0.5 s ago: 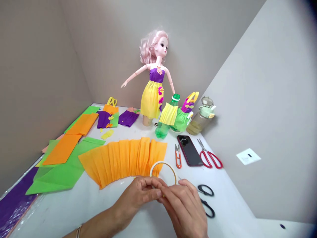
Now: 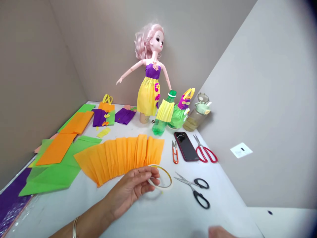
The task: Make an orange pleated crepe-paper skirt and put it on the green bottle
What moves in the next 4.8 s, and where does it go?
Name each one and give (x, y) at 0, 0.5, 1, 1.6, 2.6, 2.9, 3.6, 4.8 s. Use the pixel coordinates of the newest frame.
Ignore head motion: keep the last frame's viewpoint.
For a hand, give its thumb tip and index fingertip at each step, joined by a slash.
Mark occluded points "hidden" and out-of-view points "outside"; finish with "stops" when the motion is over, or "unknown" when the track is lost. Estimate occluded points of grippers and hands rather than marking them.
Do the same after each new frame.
white double-sided tape roll: (159, 177) (160, 173) (144, 148) (154, 149) (143, 140) (149, 138) (147, 141) (150, 142)
left hand: (152, 173)/(157, 173) (150, 166)/(152, 164) (136, 151)/(137, 146) (142, 145)/(145, 155) (130, 136)/(134, 144) (134, 134)/(138, 139) (139, 137)/(140, 144) (135, 147)/(136, 144)

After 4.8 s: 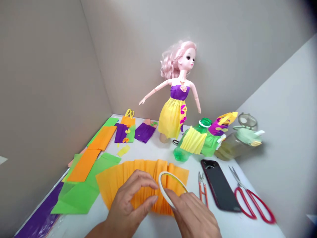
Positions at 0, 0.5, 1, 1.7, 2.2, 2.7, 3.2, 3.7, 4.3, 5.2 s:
white double-sided tape roll: (174, 190) (163, 192) (157, 189) (141, 203) (140, 202) (140, 200) (142, 201) (157, 205) (155, 208) (162, 205)
left hand: (155, 196)/(156, 192) (148, 194)/(150, 193) (136, 193)/(139, 194) (107, 214)/(107, 217) (109, 216)/(109, 220) (110, 215)/(110, 220) (108, 215)/(105, 219) (109, 210)/(110, 215) outside/(117, 234) outside/(121, 219)
right hand: (176, 206)/(165, 191) (160, 207)/(151, 195) (152, 204)/(145, 192) (135, 213)/(128, 210) (128, 213)/(125, 221) (127, 212)/(124, 219) (132, 213)/(130, 221) (152, 211)/(145, 212) (148, 218)/(142, 216) (157, 213)/(152, 208)

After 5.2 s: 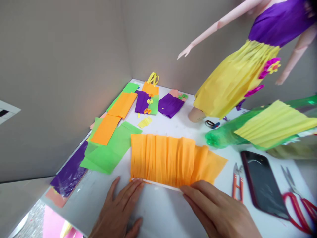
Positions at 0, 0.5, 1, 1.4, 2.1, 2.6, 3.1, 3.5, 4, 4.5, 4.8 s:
white double-sided tape roll: (199, 196) (207, 197) (238, 206) (230, 200) (227, 202) (236, 207) (230, 206) (217, 203) (181, 160) stops
left hand: (134, 210)/(142, 186) (141, 208)/(147, 183) (141, 210)/(147, 183) (142, 212)/(152, 188) (153, 227)/(157, 191) (151, 220)/(157, 190) (160, 228)/(168, 196) (185, 211)/(190, 188) (168, 166)/(172, 167) (167, 162)/(171, 164) (166, 163)/(170, 165)
right hand: (192, 204)/(182, 193) (202, 203)/(190, 195) (225, 209)/(218, 196) (219, 201)/(212, 195) (219, 206)/(210, 199) (224, 206)/(215, 199) (217, 204)/(208, 196) (214, 211)/(212, 211) (207, 193)/(202, 187) (181, 188)/(178, 184) (207, 185)/(214, 189)

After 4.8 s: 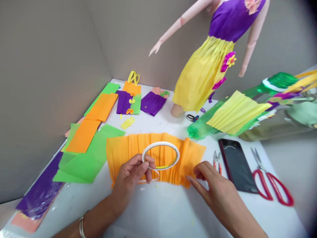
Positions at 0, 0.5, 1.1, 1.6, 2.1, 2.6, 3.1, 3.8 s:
white double-sided tape roll: (161, 156) (166, 161) (177, 172) (178, 173) (179, 175) (190, 181) (193, 189) (197, 187)
left hand: (147, 162)/(152, 163) (152, 164)/(156, 167) (152, 174)/(150, 176) (145, 187)/(157, 183) (142, 198)/(157, 187) (147, 196)/(158, 186) (149, 191)/(161, 181) (160, 196)/(162, 182)
right hand: (189, 176)/(195, 179) (188, 177)/(189, 170) (194, 177)/(184, 175) (194, 177)/(185, 178) (194, 180)/(185, 180) (204, 186)/(193, 186) (202, 196)/(195, 194) (205, 193)/(193, 188)

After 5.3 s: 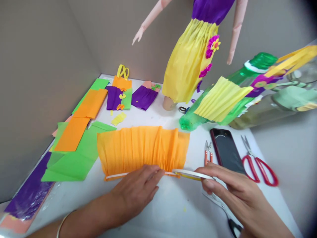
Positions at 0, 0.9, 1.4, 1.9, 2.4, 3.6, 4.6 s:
white double-sided tape roll: (194, 175) (174, 168) (174, 168) (182, 177) (194, 177) (187, 173) (180, 174)
orange pleated crepe paper: (143, 151) (143, 151) (145, 155) (147, 156) (147, 156) (149, 157) (143, 151)
left hand: (156, 185)/(164, 173) (161, 162)/(164, 168) (160, 164)/(163, 168) (165, 172)/(163, 169) (164, 183)/(167, 185) (115, 168)/(106, 150) (153, 191)/(163, 186)
right hand: (201, 180)/(195, 180) (184, 177)/(188, 177) (188, 175)/(191, 176) (194, 185)/(188, 192) (210, 183)/(204, 189) (201, 181)/(195, 186) (192, 181)/(186, 185)

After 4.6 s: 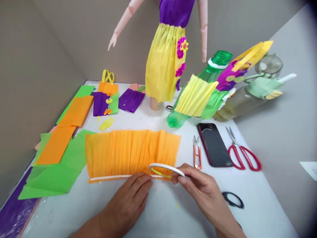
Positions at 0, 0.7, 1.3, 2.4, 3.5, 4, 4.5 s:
white double-sided tape roll: (167, 171) (171, 172) (184, 177) (199, 182) (195, 182) (188, 197) (159, 168)
left hand: (144, 192)/(154, 185) (142, 193)/(154, 178) (145, 191)/(156, 177) (157, 194)/(163, 179) (156, 191)/(168, 180) (164, 196)/(170, 184) (147, 174)/(149, 174)
right hand: (177, 176)/(173, 181) (182, 177)/(177, 181) (190, 179)/(188, 185) (196, 184)/(191, 184) (193, 181)/(189, 181) (185, 198)/(179, 195) (231, 214)/(223, 195)

